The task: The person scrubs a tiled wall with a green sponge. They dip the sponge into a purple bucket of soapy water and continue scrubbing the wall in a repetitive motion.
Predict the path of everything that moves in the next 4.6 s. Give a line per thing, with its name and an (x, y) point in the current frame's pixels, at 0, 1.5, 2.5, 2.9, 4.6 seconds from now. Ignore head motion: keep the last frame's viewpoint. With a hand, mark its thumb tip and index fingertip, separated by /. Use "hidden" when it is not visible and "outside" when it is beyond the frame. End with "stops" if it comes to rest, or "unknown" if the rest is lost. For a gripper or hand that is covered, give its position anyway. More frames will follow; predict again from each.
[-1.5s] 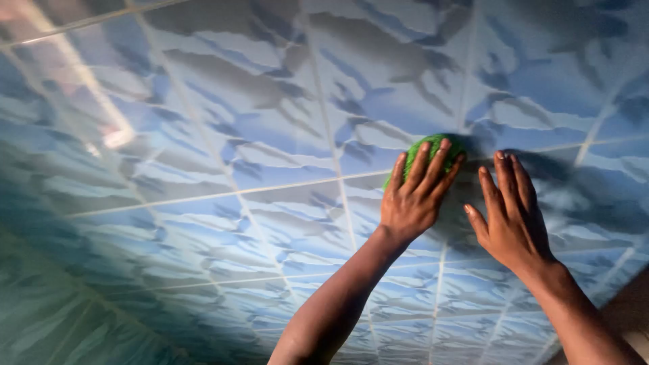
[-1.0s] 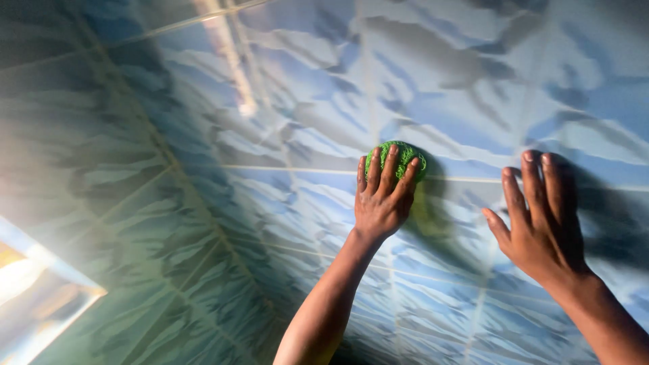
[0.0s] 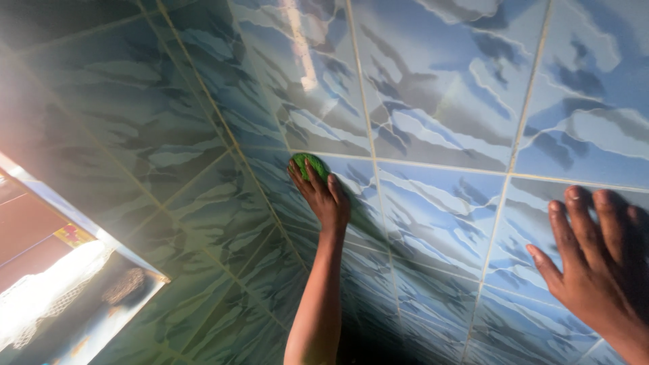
green mesh sponge: (308, 169) outside outside outside (368, 248)
left hand: (330, 176)/(305, 159) outside outside outside (392, 260)/(366, 241)
right hand: (531, 254)/(555, 205) outside outside outside (597, 333)/(647, 295)

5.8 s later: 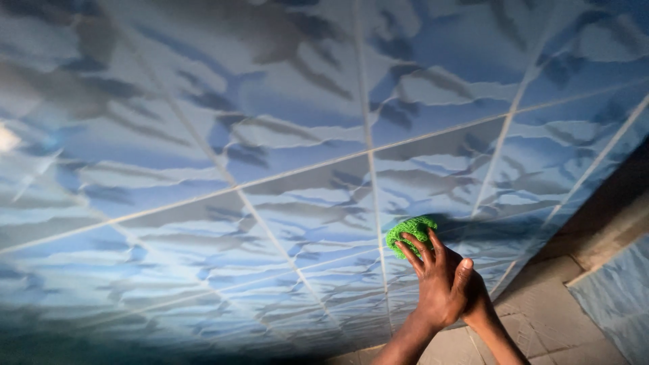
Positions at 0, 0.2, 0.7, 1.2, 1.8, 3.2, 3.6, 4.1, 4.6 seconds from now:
green mesh sponge: (411, 235) (452, 226) (515, 212) (575, 184) outside outside outside outside outside
left hand: (470, 262)/(429, 232) (509, 261)/(471, 230) (555, 253)/(533, 219) (462, 255)/(458, 222) (367, 199)/(344, 156) (190, 148)/(134, 104) (185, 175)/(120, 136) (178, 231)/(120, 204) (183, 286)/(142, 264)
right hand: (442, 273)/(439, 256) (471, 262)/(464, 242) (499, 243)/(500, 227) (550, 198)/(566, 191) outside outside outside outside outside

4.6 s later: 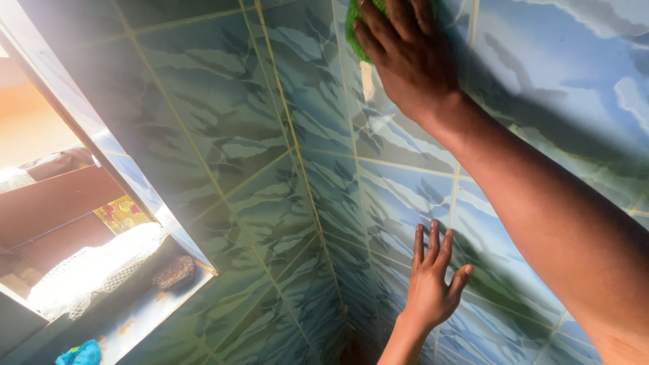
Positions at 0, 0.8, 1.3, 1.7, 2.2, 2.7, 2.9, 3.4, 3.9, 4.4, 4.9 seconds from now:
green mesh sponge: (380, 22) (548, 14) outside outside hidden hidden hidden hidden outside (522, 77) (388, 106)
left hand: (471, 269)/(449, 231) (550, 279)/(521, 226) outside (648, 263)/(630, 216) (637, 254)/(608, 210) outside/(642, 225) outside outside (577, 262)/(571, 220) (505, 271)/(492, 229) (488, 300)/(479, 254)
right hand: (382, 50)/(365, 26) (531, 57)/(517, 16) outside outside unknown

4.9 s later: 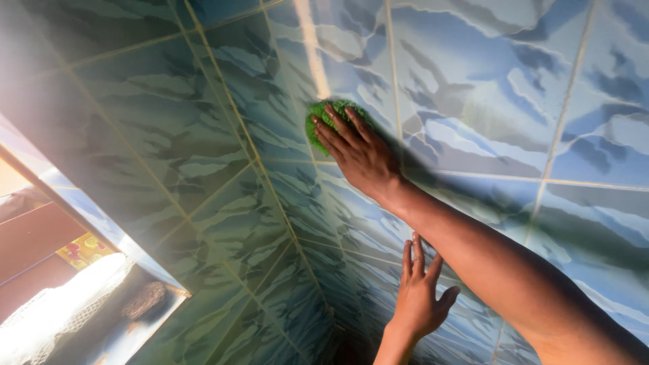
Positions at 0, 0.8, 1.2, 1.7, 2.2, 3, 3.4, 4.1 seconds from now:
green mesh sponge: (337, 126) (560, 137) outside outside hidden outside outside (452, 165)
left hand: (456, 292)/(442, 249) (560, 277)/(541, 225) outside outside outside outside (640, 312)/(617, 255) (430, 276)/(398, 249)
right hand: (340, 153)/(317, 127) (554, 168)/(532, 135) outside outside unknown

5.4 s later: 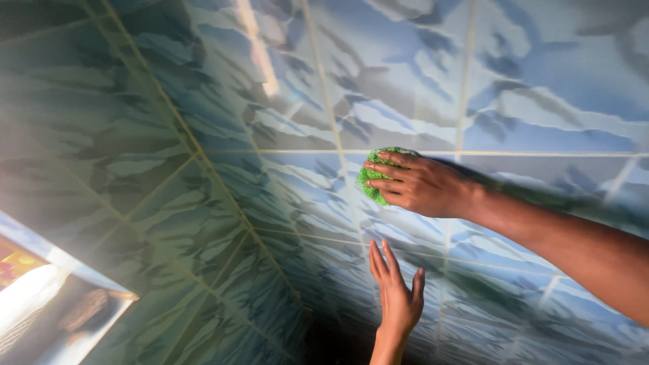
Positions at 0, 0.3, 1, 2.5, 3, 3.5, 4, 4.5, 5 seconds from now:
green mesh sponge: (386, 175) (466, 183) outside outside (499, 219) (370, 202) (304, 185) (361, 215) (486, 245)
left hand: (421, 272)/(384, 242) (476, 262)/(437, 222) (596, 293)/(571, 243) (578, 315)/(564, 262) (460, 277)/(435, 238) (400, 283)/(374, 251) (371, 298)/(348, 269) (397, 307)/(374, 274) (480, 323)/(455, 277)
right hand: (393, 193)/(384, 190) (476, 206)/(454, 200) outside outside (477, 241)/(488, 218) (375, 228)/(358, 203) (309, 203)/(294, 191) (367, 235)/(356, 225) (496, 265)/(478, 254)

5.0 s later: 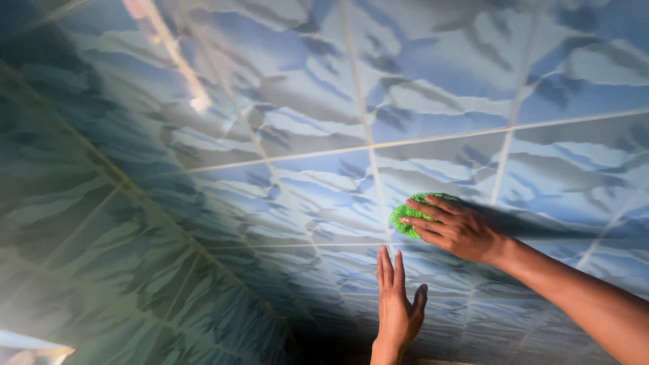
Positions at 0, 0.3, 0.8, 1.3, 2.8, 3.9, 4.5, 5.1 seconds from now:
green mesh sponge: (419, 215) (503, 215) outside outside (403, 243) (235, 263) outside outside
left hand: (423, 287)/(396, 250) (469, 275)/(444, 232) (490, 262)/(466, 220) (484, 259)/(461, 216) (384, 289)/(353, 259) (294, 337)/(269, 326) outside outside
right hand: (429, 231)/(413, 224) (511, 235)/(493, 226) outside outside (402, 261)/(391, 244) (252, 270)/(239, 258) outside/(324, 358) (339, 362)/(341, 345)

